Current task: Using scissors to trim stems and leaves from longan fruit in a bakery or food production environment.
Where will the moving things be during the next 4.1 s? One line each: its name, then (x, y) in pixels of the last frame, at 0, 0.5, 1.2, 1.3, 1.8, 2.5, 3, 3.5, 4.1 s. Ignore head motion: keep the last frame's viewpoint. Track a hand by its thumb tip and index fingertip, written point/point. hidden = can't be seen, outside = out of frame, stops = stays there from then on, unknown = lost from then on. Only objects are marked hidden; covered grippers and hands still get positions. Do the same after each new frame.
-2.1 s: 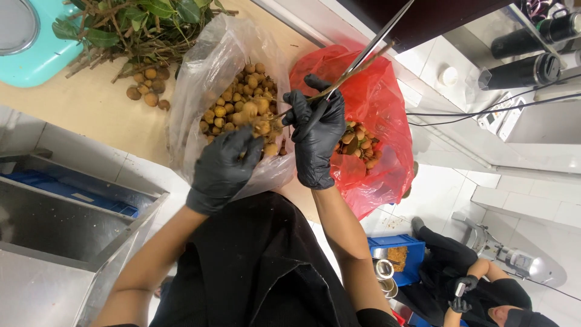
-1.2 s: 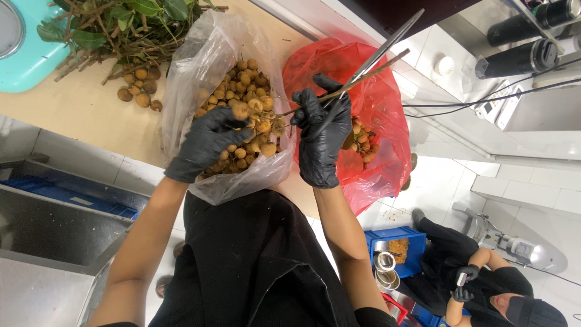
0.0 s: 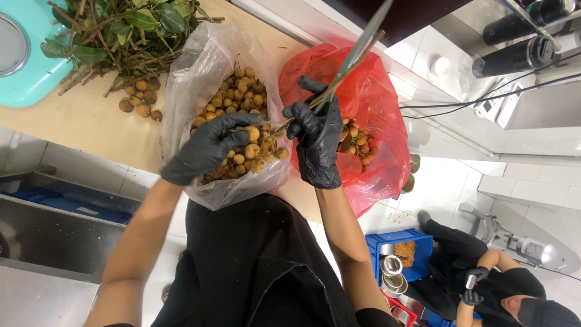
metal scissors with black handles: (343, 73) (302, 81) (266, 159) (265, 154) (261, 147) (251, 159) (244, 164) (238, 154) (245, 146)
longan cluster on long bare branch: (292, 119) (255, 116) (188, 91) (187, 95) (169, 117) (159, 116) (146, 116) (163, 136) (134, 105)
left hand: (249, 137)/(257, 121) (258, 128)/(275, 105) (212, 104)/(212, 91) (215, 111)/(214, 96) (196, 121)/(194, 117) (188, 123)/(184, 117) (176, 119)/(172, 114) (196, 142)/(196, 136) (164, 108)/(158, 103)
right hand: (298, 103)/(305, 81) (269, 120)/(279, 88) (274, 175)/(251, 176) (274, 170)/(245, 169) (280, 155)/(241, 164) (262, 174)/(236, 181) (254, 179)/(234, 185) (251, 175)/(238, 184) (249, 163)/(238, 158)

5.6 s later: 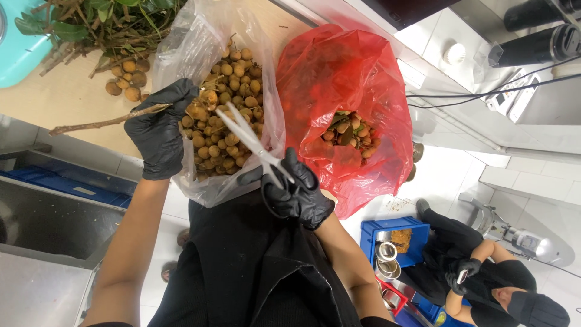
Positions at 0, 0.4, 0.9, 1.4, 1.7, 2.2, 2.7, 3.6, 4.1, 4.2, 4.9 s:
metal scissors with black handles: (262, 155) (253, 151) (247, 162) (233, 150) (271, 152) (338, 166) (386, 182) (396, 167) (392, 161) (393, 161) (405, 165)
longan cluster on long bare branch: (150, 110) (171, 129) (130, 94) (153, 120) (26, 58) hidden hidden hidden hidden hidden hidden
leafy longan branch: hidden hidden hidden hidden hidden hidden (350, 129) (364, 105) (355, 111) (344, 115) (374, 113)
left hand: (187, 100)/(182, 92) (210, 116)/(210, 108) (173, 88)/(166, 72) (208, 113)/(199, 104) (63, 48)/(52, 30) unknown
right hand: (298, 148)/(248, 179) (271, 139)/(234, 168) (270, 156)/(227, 187) (247, 147)/(212, 164) (284, 166)/(245, 169) (350, 182)/(313, 173) (394, 181)/(375, 179) (401, 174)/(376, 161) (389, 169)/(371, 157) (390, 169)/(371, 157) (405, 184)/(385, 159)

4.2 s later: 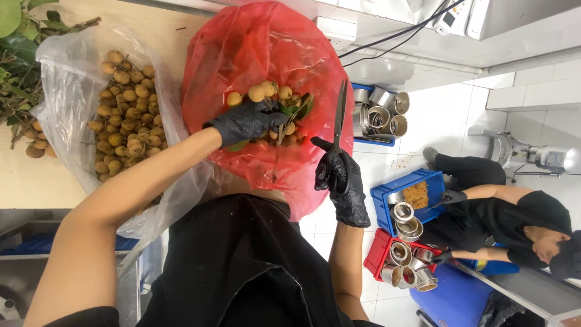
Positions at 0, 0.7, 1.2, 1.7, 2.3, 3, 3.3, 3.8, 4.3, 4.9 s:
metal scissors with black handles: (337, 141) (339, 145) (222, 190) (195, 200) (218, 194) (224, 215) (241, 190) (188, 178) (196, 176) (186, 179)
leafy longan branch: (277, 107) (276, 104) (126, 131) (115, 147) (116, 145) (121, 147) (127, 149) (127, 160) (141, 157) (136, 159)
left hand: (286, 124)/(288, 120) (273, 99)/(283, 98) (152, 145)/(148, 127) (133, 158)/(122, 141) (130, 156)/(128, 144) (151, 161)/(133, 143) (150, 178)/(134, 143) (154, 189)/(99, 139) (152, 182)/(125, 139) (143, 174)/(122, 135)
right hand: (332, 151)/(317, 142) (338, 167)/(322, 143) (250, 217)/(221, 207) (209, 218)/(199, 223) (231, 222)/(222, 210) (228, 244)/(223, 212) (255, 222)/(243, 205) (201, 202)/(189, 196) (201, 209)/(194, 182) (192, 204)/(183, 182)

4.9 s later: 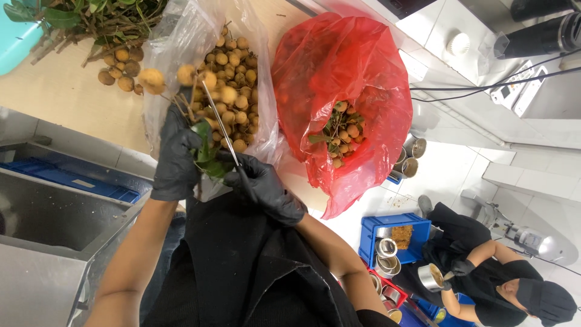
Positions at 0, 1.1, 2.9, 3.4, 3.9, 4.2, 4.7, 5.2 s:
metal scissors with black handles: (232, 153) (243, 154) (342, 161) (381, 137) (399, 129) (393, 140) (413, 164) (388, 185)
leafy longan branch: (194, 118) (206, 127) hidden hidden hidden hidden hidden hidden
small thin longan sprig: hidden hidden hidden hidden hidden (337, 95) (385, 91) (371, 96)
left hand: (198, 134)/(189, 91) (205, 147)/(211, 112) unknown
right hand: (233, 178)/(226, 155) (238, 175)/(232, 165) (354, 185)/(328, 177) (382, 135)/(371, 135) (393, 143)/(382, 133) (384, 158)/(374, 146) (405, 182)/(391, 168) (407, 215)/(363, 194)

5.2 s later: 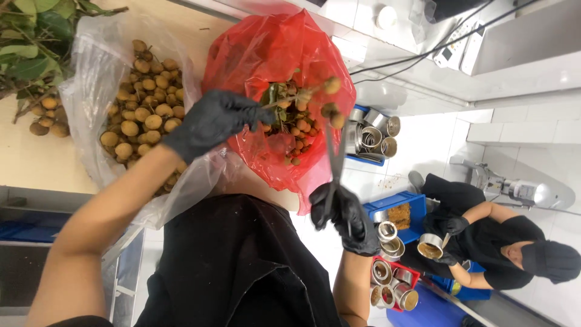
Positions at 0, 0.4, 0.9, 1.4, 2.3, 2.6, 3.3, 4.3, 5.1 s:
metal scissors with black handles: (334, 180) (253, 165) (186, 162) (191, 176) (209, 168) (270, 159) (338, 158) (339, 165) (260, 174)
small thin longan sprig: (295, 98) (201, 118) (148, 159) (145, 157) (64, 119) hidden hidden hidden hidden
forked longan branch with narrow leaf: hidden hidden hidden hidden hidden hidden (275, 101) (384, 94) (184, 99)
left hand: (263, 116)/(268, 120) (177, 160)/(188, 157) (128, 214)/(136, 199) (119, 186)/(138, 184) (48, 146)/(70, 150) unknown
right hand: (352, 206)/(316, 193) (281, 183)/(239, 188) (198, 175)/(188, 183) (212, 190)/(183, 192) (224, 170)/(189, 182) (293, 170)/(253, 177) (354, 155)/(328, 142) (350, 167)/(324, 157) (275, 196)/(254, 201)

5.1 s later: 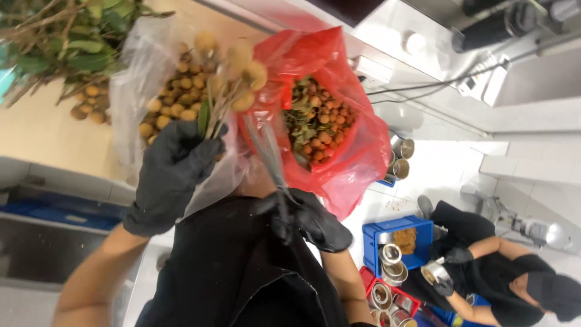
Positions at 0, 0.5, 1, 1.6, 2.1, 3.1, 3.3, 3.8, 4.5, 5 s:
metal scissors with black handles: (279, 182) (211, 168) (213, 166) (231, 162) (232, 169) (229, 157) (218, 160) (237, 174) (228, 158) (262, 174)
forked longan branch with narrow leaf: (220, 104) (183, 147) (176, 147) (191, 152) (173, 152) (185, 157) (170, 157) (155, 151) (173, 162) (79, 91)
left hand: (216, 146)/(216, 137) (195, 176)/(188, 176) (188, 165)/(182, 170) (190, 180)/(183, 180) (176, 175)/(169, 173) (180, 186)/(180, 167) (165, 179)/(162, 166) (151, 174)/(145, 168) (166, 184)/(164, 160) (77, 110)/(75, 108)
right hand: (293, 205)/(269, 208) (211, 193)/(205, 180) (213, 185)/(209, 177) (235, 169)/(217, 171) (223, 185)/(220, 174) (233, 177)/(221, 168) (221, 182)/(213, 166) (231, 192)/(225, 170) (229, 189)/(234, 161) (249, 190)/(249, 167)

